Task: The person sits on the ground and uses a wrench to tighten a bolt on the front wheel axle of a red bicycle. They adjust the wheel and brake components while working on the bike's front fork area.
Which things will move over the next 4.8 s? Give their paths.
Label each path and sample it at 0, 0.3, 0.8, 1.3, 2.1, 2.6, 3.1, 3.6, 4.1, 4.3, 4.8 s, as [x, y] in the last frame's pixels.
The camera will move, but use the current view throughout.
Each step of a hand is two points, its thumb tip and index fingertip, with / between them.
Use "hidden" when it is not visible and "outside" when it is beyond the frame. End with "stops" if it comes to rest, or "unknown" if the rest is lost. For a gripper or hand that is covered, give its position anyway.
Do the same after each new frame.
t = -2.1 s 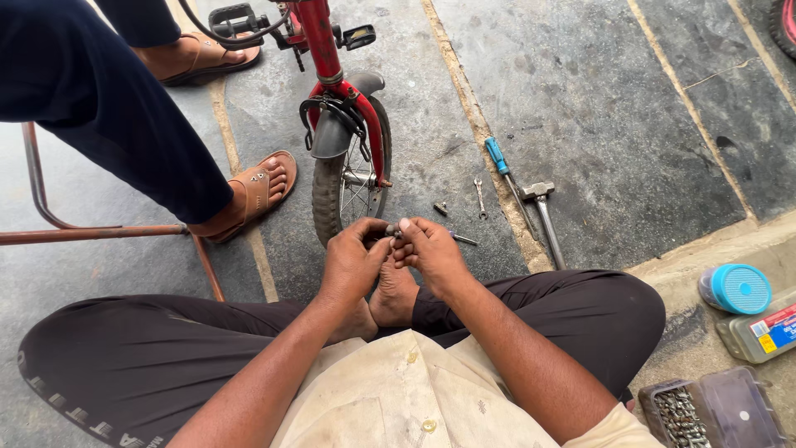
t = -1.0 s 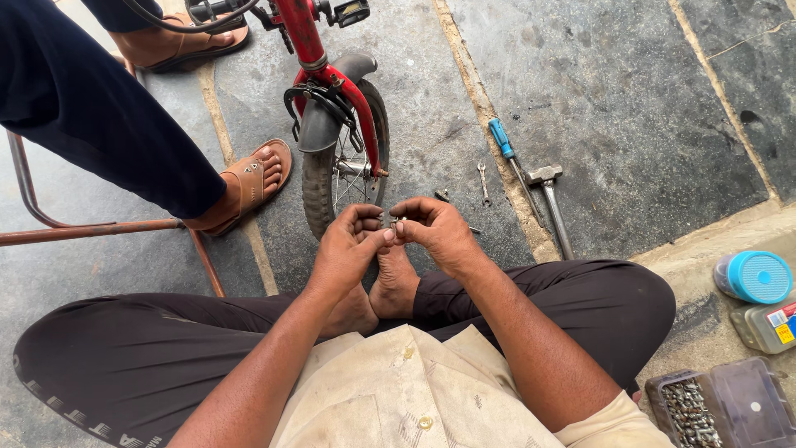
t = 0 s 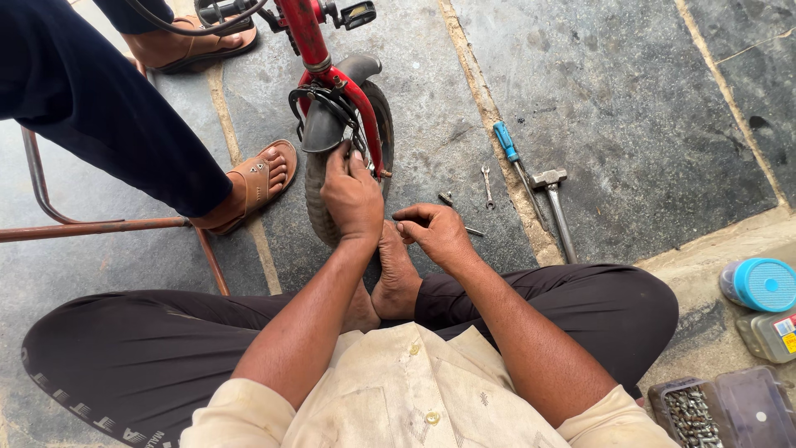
small metal nut: [397, 223] [385, 179] hidden hidden hidden hidden hidden hidden hidden hidden hidden
right hand: [401, 227]/[398, 219] [393, 185]/[389, 170] [361, 153]/[361, 142] [358, 146]/[364, 144] [373, 134]/[379, 144] [377, 144]/[371, 135] [363, 147]/[375, 155] [360, 155]/[371, 147] [359, 147]/[372, 151] [361, 147]/[374, 151] [361, 145]/[371, 145]

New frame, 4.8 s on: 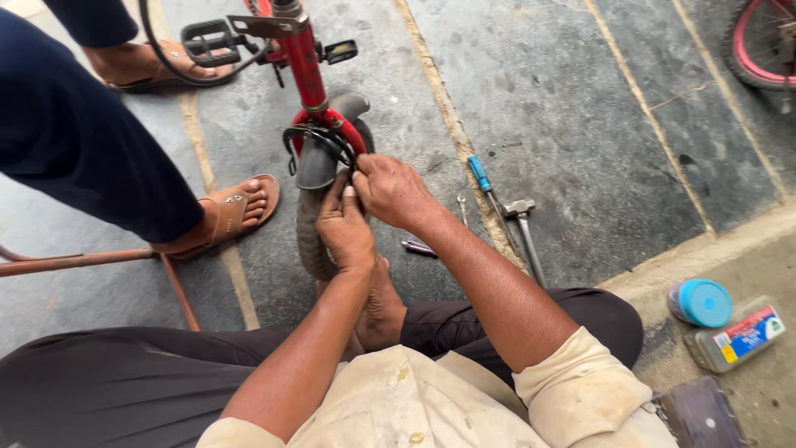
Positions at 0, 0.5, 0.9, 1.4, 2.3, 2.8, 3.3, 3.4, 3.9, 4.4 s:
red child's bicycle: [315, 107] [339, 102] [320, 103] [319, 99] stops
left hand: [349, 186]/[348, 170] [345, 222]/[318, 198] [347, 209]/[295, 152] [354, 202]/[297, 150] [333, 185]/[347, 173] [330, 181]/[357, 168] stops
right hand: [357, 174]/[365, 174] [380, 188]/[384, 147] [359, 195]/[363, 175] [360, 185]/[380, 159] [357, 176]/[361, 168] [352, 173]/[360, 175] [359, 175]/[364, 167] [358, 175]/[364, 171] stops

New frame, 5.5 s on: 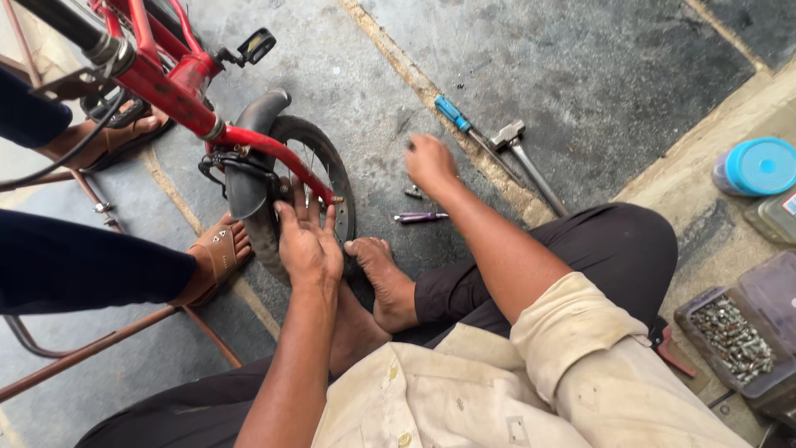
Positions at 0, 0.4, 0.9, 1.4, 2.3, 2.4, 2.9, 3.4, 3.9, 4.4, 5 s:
small steel wrench: [442, 164] [439, 164] [295, 179] [289, 182] [280, 188] [275, 187] [288, 186] [313, 197] [328, 194] [338, 170] [329, 162]
left hand: [275, 207]/[288, 182] [272, 211]/[280, 190] [268, 206]/[280, 178] [271, 205]/[282, 184] [272, 210]/[281, 183] [272, 208]/[282, 183] [272, 209]/[283, 185] [281, 210]/[293, 188] [291, 206]/[298, 190] [313, 233]/[318, 224] [256, 217]/[253, 183]
right hand: [403, 149]/[408, 139] [444, 171]/[447, 162] [318, 177]/[309, 173] [294, 186]/[272, 178] [302, 175]/[295, 170] [299, 177]/[292, 171] [301, 180]/[310, 164] [330, 198]/[339, 210] [346, 191]/[345, 192] [326, 181]/[346, 177] [318, 200]/[326, 175]

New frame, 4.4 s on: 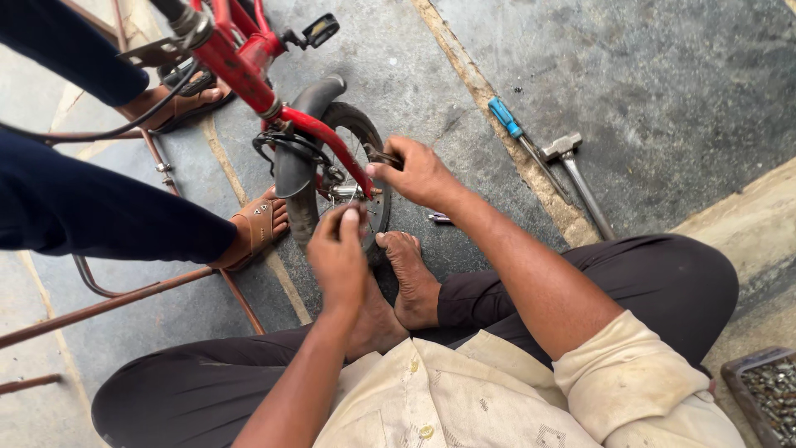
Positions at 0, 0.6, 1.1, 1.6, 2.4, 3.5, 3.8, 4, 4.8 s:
red child's bicycle: [271, 109] [285, 105] [290, 106] [291, 107] [286, 103] [284, 107] stops
small steel wrench: [386, 158] [366, 150] [368, 151] [383, 158] [365, 195] [356, 158] [360, 174] [352, 191] [352, 160]
left hand: [351, 218]/[357, 209] [300, 195]/[301, 162] [305, 190]/[308, 164] [293, 201]/[288, 188] [333, 184]/[364, 172] [327, 185]/[344, 168] [325, 188]/[344, 172] [330, 189]/[363, 179] [327, 183]/[338, 169]
right hand: [371, 167]/[391, 165] [360, 185]/[370, 161] [360, 185]/[369, 161] [374, 176]/[384, 161] [367, 188]/[361, 206] [366, 156]/[358, 154] [363, 177]/[369, 192] [358, 197]/[357, 215] [361, 161]/[357, 154]

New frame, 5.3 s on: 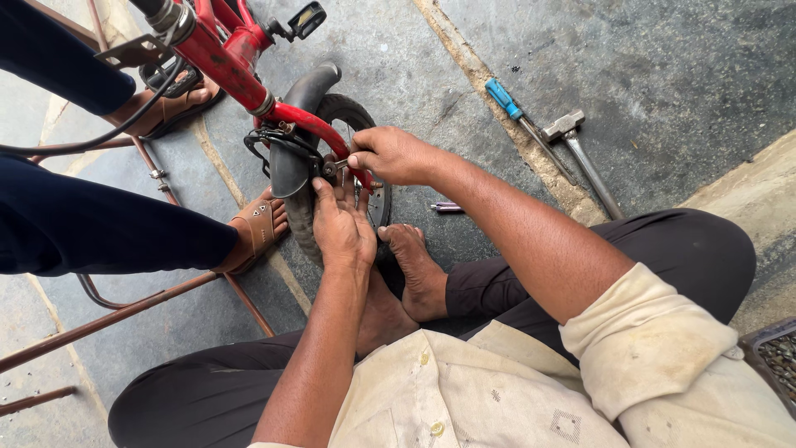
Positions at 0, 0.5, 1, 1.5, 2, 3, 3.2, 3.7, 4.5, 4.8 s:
small steel wrench: [343, 163] [385, 189] [406, 184] [380, 173] [352, 164] [352, 173] [352, 176] [347, 179] [396, 223] [459, 212]
left hand: [316, 184]/[330, 165] [338, 177]/[350, 171] [335, 175]/[351, 168] [336, 178]/[340, 167] [311, 175]/[329, 156] [316, 176]/[331, 154] [317, 177]/[331, 155] [321, 179]/[335, 159] [339, 177]/[353, 183] [348, 224]/[355, 220]
right hand: [351, 162]/[358, 160] [393, 187]/[394, 183] [408, 183]/[410, 185] [379, 172]/[379, 173] [351, 159]/[357, 151] [356, 167]/[370, 174] [355, 171]/[370, 183] [358, 174]/[373, 189] [410, 215]/[422, 217] [452, 186]/[454, 186]

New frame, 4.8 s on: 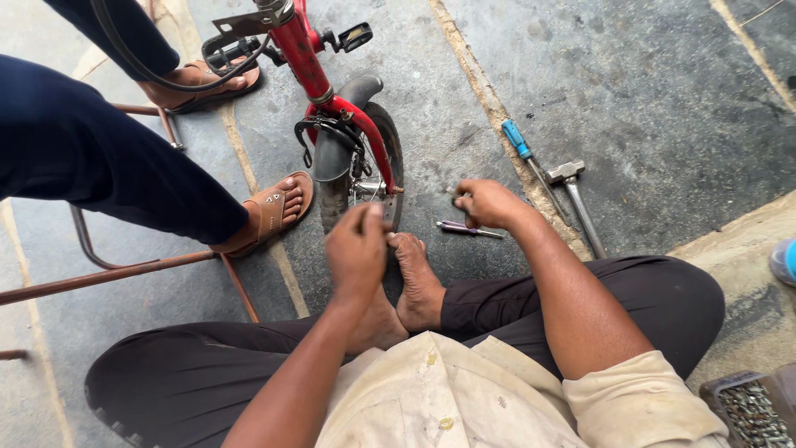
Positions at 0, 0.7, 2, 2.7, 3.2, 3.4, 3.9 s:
red child's bicycle: [322, 97] [336, 101] [375, 92] [382, 104] stops
small steel wrench: [470, 219] hidden hidden hidden [455, 260] stops
left hand: [371, 209]/[375, 208] [427, 204]/[398, 189] [421, 165]/[412, 154] [451, 218]/[451, 185] stops
right hand: [460, 201]/[461, 202] [464, 212]/[458, 206] [456, 190]/[454, 187] [461, 192]/[465, 195] [479, 186]/[475, 196] [465, 182]/[460, 183] [467, 200]/[460, 193]

